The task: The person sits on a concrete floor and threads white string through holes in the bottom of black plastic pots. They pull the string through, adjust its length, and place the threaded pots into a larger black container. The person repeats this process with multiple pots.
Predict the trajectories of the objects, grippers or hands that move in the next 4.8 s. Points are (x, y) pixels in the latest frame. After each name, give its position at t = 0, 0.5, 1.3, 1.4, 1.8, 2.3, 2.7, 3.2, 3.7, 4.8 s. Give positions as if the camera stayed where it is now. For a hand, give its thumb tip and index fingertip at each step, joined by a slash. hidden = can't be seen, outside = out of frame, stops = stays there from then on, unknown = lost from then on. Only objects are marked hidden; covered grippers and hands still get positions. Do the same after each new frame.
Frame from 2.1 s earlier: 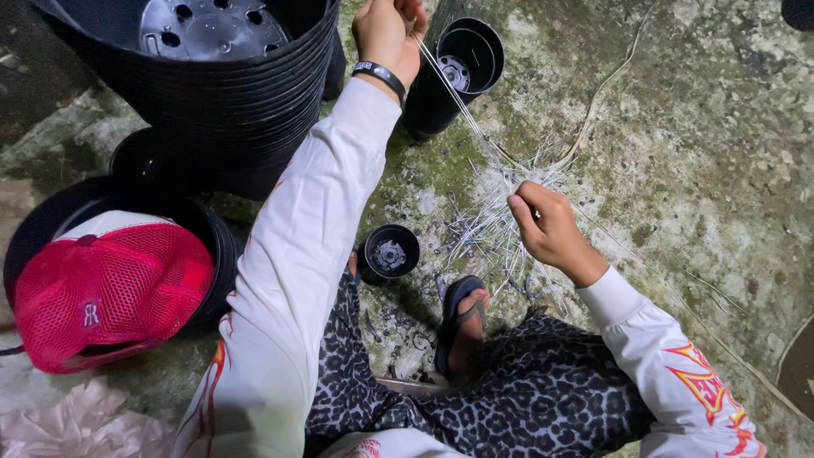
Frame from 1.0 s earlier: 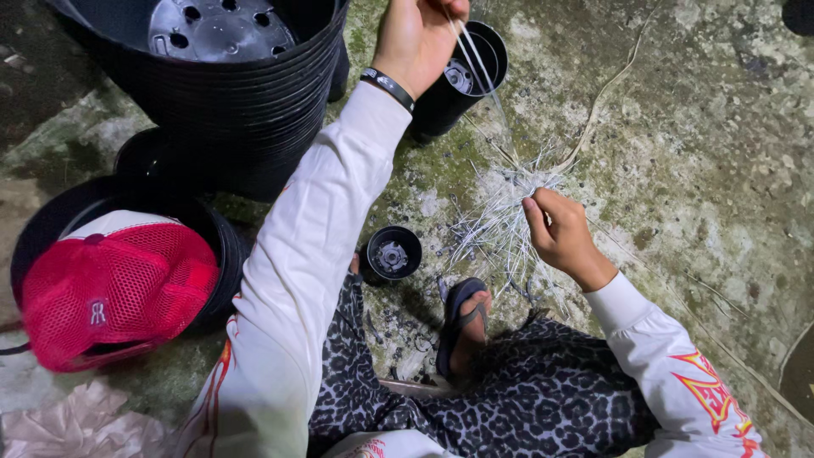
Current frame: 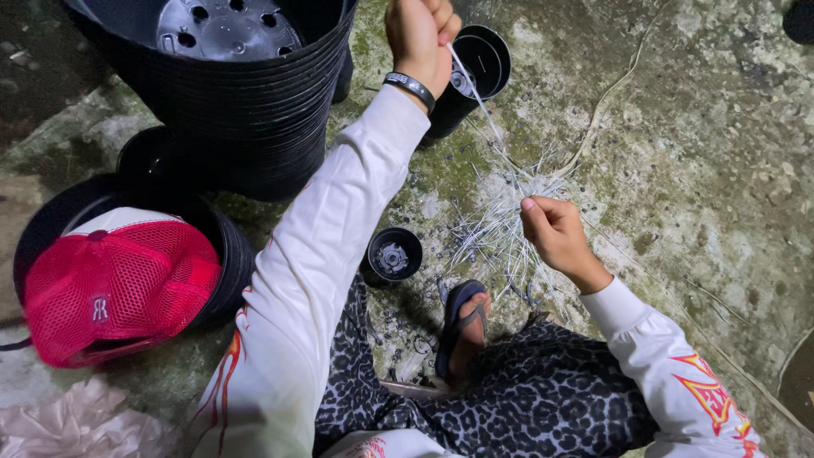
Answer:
three-strand white wire hanger: (480, 102) (484, 98) (463, 123) (473, 116) (467, 120) (469, 104) (450, 107) (520, 153) (525, 139) (529, 162)
left hand: outside/(417, 15) outside/(437, 13) (413, 0)/(410, 24) outside/(414, 22) outside/(411, 17) outside/(395, 7) outside/(383, 15) (523, 64)/(515, 100) (512, 97)/(538, 102) (502, 125)/(514, 142)
right hand: (526, 203)/(534, 231) (520, 206)/(537, 230) (507, 224)/(529, 246) (511, 222)/(530, 251) (518, 221)/(537, 239) (539, 215)/(538, 195) (530, 236)/(521, 203) (515, 192)/(507, 182) (527, 186)/(520, 205) (563, 198)/(567, 217)

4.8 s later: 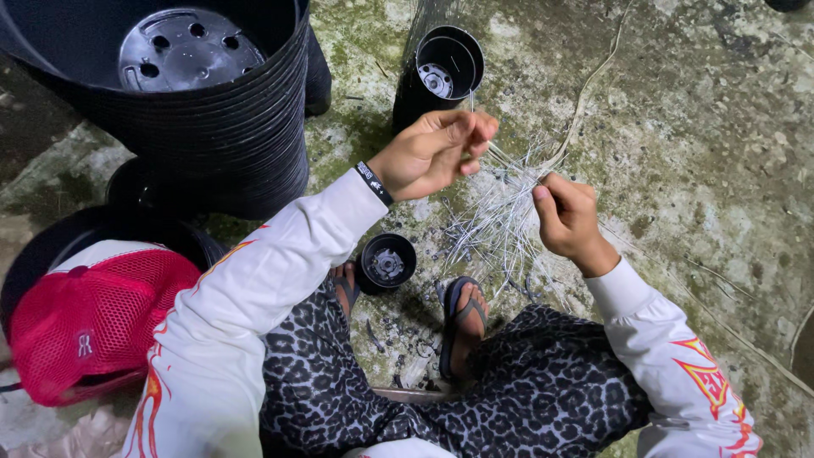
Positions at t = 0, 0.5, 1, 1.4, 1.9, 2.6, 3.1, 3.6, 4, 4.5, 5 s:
three-strand white wire hanger: (499, 155) (510, 179) (502, 187) (479, 167) (496, 151) (502, 216) (499, 190) (492, 174) (501, 185) (498, 193) (498, 182)
left hand: (463, 122)/(478, 138) (469, 170)/(465, 192) (465, 172)/(452, 195) (440, 139)/(436, 157) (389, 87)/(397, 109) (474, 224)/(484, 236) (492, 197)/(488, 202) (486, 177)/(481, 176) (493, 190)/(492, 186) (495, 200)/(490, 189) (486, 192)/(481, 185)
right hand: (538, 188)/(545, 206) (547, 203)/(566, 216) (535, 209)/(548, 215) (542, 204)/(551, 204) (578, 179)/(573, 174) (529, 194)/(526, 197) (522, 179)/(514, 176) (506, 180)/(500, 175) (506, 184)/(512, 177) (505, 185)/(506, 182) (510, 183)/(512, 184)

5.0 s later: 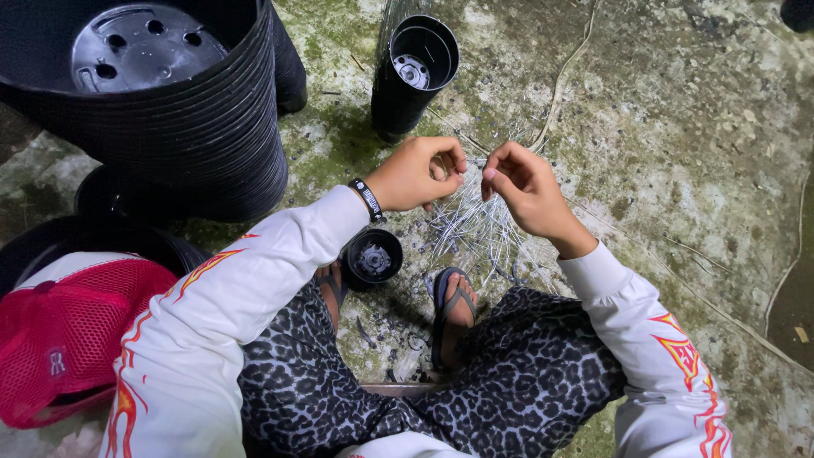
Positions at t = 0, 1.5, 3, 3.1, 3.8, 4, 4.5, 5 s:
three-strand white wire hanger: (474, 172) (444, 146) (387, 127) (388, 126) (386, 122) (385, 115) (477, 165) (473, 171)
left hand: (462, 182)/(457, 175) (434, 108)/(434, 113) (365, 70)/(365, 80) (364, 70)/(365, 79) (358, 60)/(360, 68) (361, 57)/(363, 64) (471, 167)/(477, 154) (470, 172)/(460, 163)
right hand: (486, 172)/(488, 173) (464, 190)/(456, 187) (490, 196)/(504, 197) (491, 196)/(502, 196) (488, 199)/(492, 196) (482, 205)/(479, 198) (476, 174)/(477, 148) (479, 170)/(481, 173)

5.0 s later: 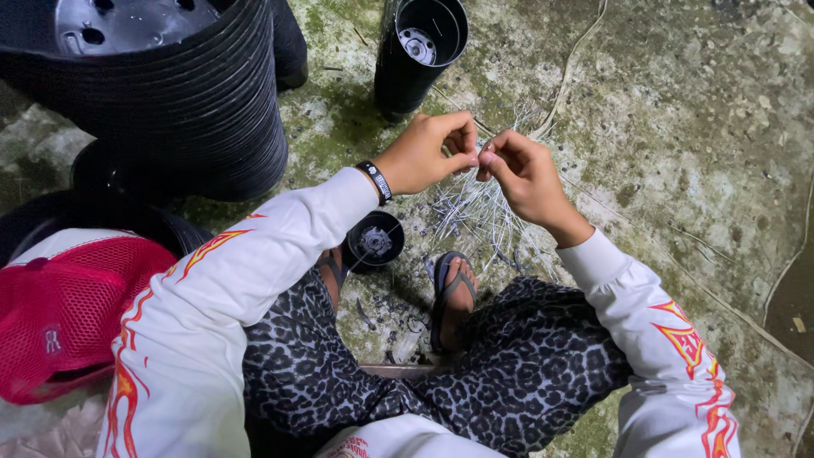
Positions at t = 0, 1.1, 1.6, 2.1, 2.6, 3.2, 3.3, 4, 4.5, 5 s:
three-strand white wire hanger: (478, 158) (486, 169) (532, 146) (557, 137) (542, 141) (543, 133) (546, 131) (546, 155) stops
small black plastic pot: (374, 240) (374, 240) (374, 240) (374, 240) (374, 240) (374, 240) (374, 240) (374, 240) (377, 238) (399, 205)
left hand: (475, 159)/(465, 149) (484, 167)/(477, 159) (457, 164)/(470, 160) (447, 180)/(456, 190) (438, 176)/(432, 189) (405, 146)/(405, 147) (409, 149)/(408, 149) (385, 259)/(387, 252) (392, 261)/(390, 263) (385, 173)/(384, 172)
right hand: (484, 157)/(486, 160) (501, 164)/(495, 167) (585, 116)/(575, 131) (629, 110)/(615, 126) (625, 115)/(613, 135) (607, 116)/(598, 138) (611, 115)/(602, 137) (588, 120)/(589, 141) (573, 121)/(574, 142) (575, 118)/(575, 137)

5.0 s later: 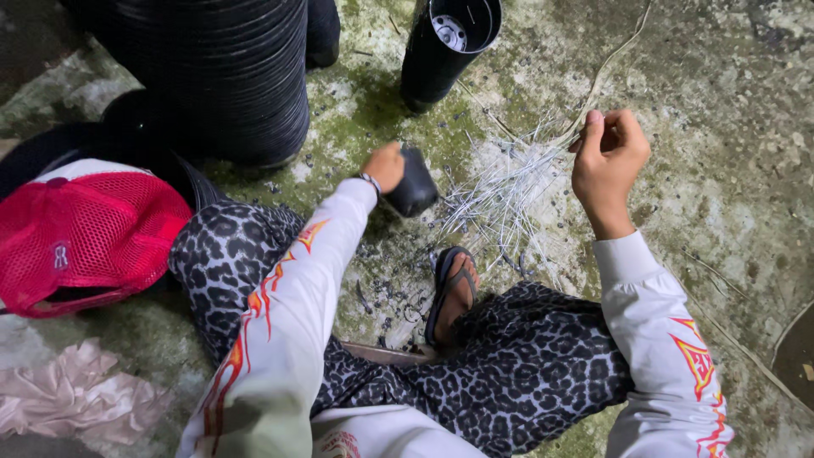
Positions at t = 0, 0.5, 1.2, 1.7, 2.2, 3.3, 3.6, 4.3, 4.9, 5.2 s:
three-strand white wire hanger: (557, 144) (560, 141) (556, 144) (554, 143) (552, 141) (551, 142) (566, 132) (622, 77) (649, 105) (609, 111)
small black plastic pot: (408, 182) (382, 104) (389, 90) (380, 97) (376, 84) (395, 83) (397, 63) (537, 89) (502, 86) (511, 83)
left hand: (399, 153)/(398, 153) (380, 53)/(379, 52) (379, 39)/(376, 58) (375, 34)/(364, 51) (384, 24)/(364, 44) (401, 80)/(395, 73) (412, 111)/(412, 102) (471, 180)/(481, 177) (458, 180)/(461, 180) (458, 179)/(464, 178)
right hand: (595, 110)/(593, 129) (610, 100)/(607, 120) (602, 103)/(601, 124) (599, 105)/(599, 126) (599, 104)/(598, 124) (595, 106)/(595, 127) (634, 99)/(625, 118) (771, 39)/(740, 59) (813, 91)/(791, 95) (716, 81)/(700, 96)

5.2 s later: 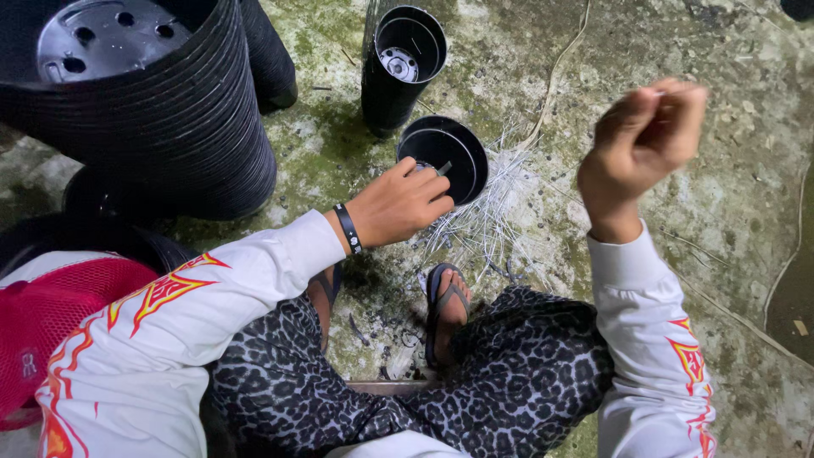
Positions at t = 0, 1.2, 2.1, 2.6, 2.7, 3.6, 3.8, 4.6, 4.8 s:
three-strand white wire hanger: (560, 127) (471, 140) (457, 130) (402, 71) (415, 79) (394, 122) (362, 121) (368, 90) (368, 90)
small black plastic pot: (441, 162) (436, 160) (419, 140) (449, 174) (455, 186) (461, 195) (452, 194) (454, 180) (454, 179)
left hand: (431, 207)/(436, 206) (416, 175)/(414, 164) (415, 177)/(417, 168) (410, 175)/(413, 162) (413, 179)/(418, 167) (463, 190)/(456, 161) (460, 186)/(456, 167) (450, 178)/(444, 163) (449, 177)/(445, 162)
right hand: (652, 89)/(641, 102) (477, 181)/(481, 173) (490, 192)/(490, 191) (535, 140)/(529, 144) (537, 134)/(533, 136) (496, 133)/(494, 133) (482, 137)/(481, 136) (473, 152)/(472, 152) (472, 151)/(472, 152)

